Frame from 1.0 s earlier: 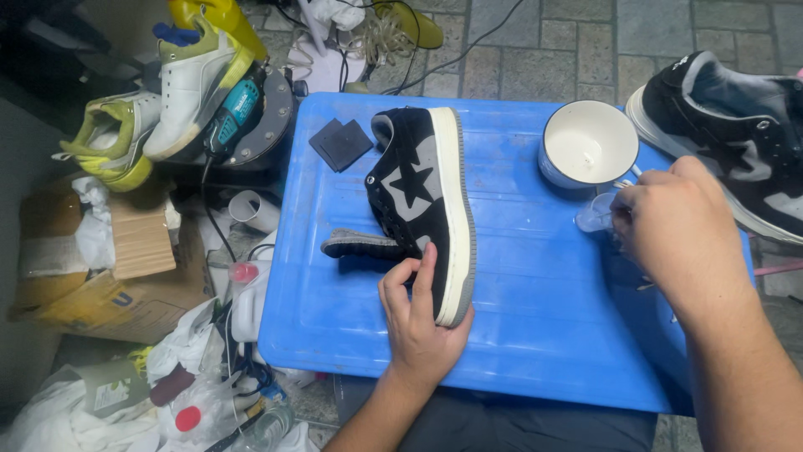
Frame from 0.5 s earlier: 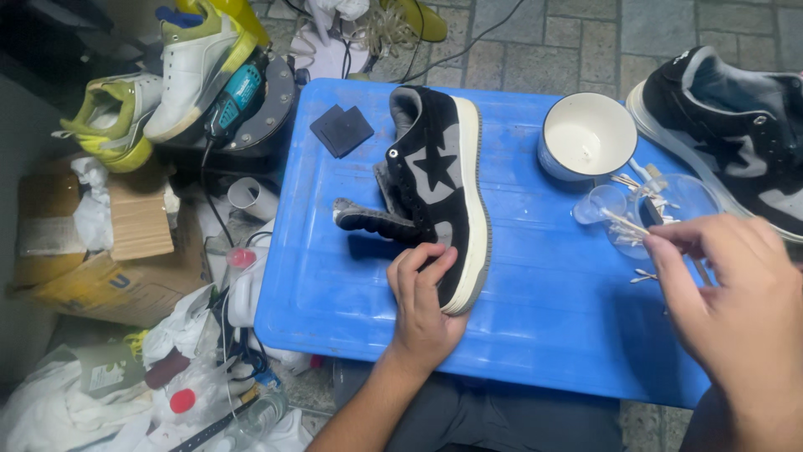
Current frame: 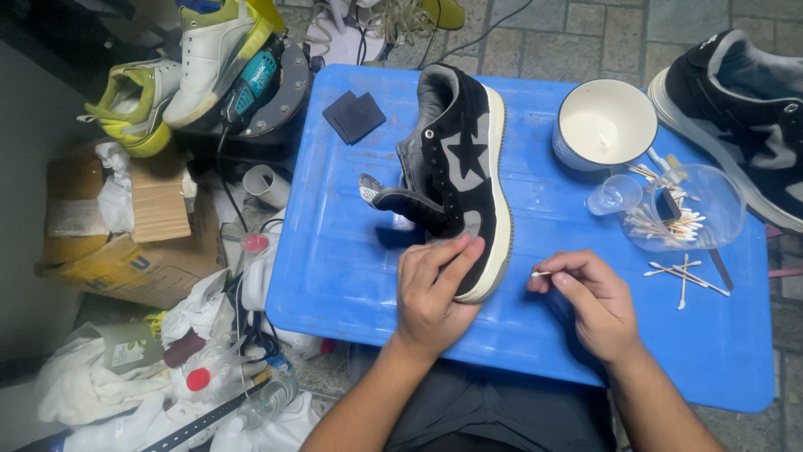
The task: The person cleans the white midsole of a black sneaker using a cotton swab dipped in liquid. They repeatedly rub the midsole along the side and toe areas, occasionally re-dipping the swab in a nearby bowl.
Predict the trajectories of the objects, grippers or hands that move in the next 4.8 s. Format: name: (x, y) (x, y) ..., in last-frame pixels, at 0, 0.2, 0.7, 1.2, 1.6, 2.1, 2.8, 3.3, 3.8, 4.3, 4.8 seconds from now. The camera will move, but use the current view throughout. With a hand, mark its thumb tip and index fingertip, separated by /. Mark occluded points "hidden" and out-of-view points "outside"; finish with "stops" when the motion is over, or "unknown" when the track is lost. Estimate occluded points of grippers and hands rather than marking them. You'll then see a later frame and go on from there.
cotton swab with wooden stick: (550, 272) (546, 275) (523, 261) (520, 257) (520, 261) (516, 276) (521, 273) (516, 284) (511, 290) (514, 286) (521, 274)
right hand: (560, 278)/(546, 269) (555, 280)/(545, 277) (527, 269)/(521, 259) (512, 263)/(514, 255) (512, 261)/(515, 258) (507, 274)/(511, 271) (508, 271)/(515, 274) (505, 275)/(515, 278) (500, 284)/(511, 285) (504, 280)/(515, 283) (505, 271)/(518, 278)

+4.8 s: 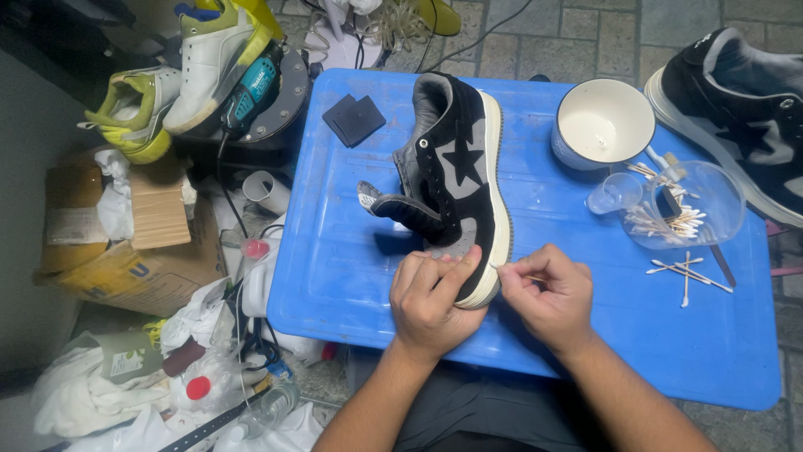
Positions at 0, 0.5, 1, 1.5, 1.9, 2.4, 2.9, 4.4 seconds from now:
cotton swab with wooden stick: (518, 274) (508, 285) (506, 286) hidden hidden hidden hidden hidden
right hand: (502, 271)/(515, 278) (495, 279)/(509, 283) (493, 282)/(505, 284) (497, 288)/(495, 272) (501, 278)/(502, 261) stops

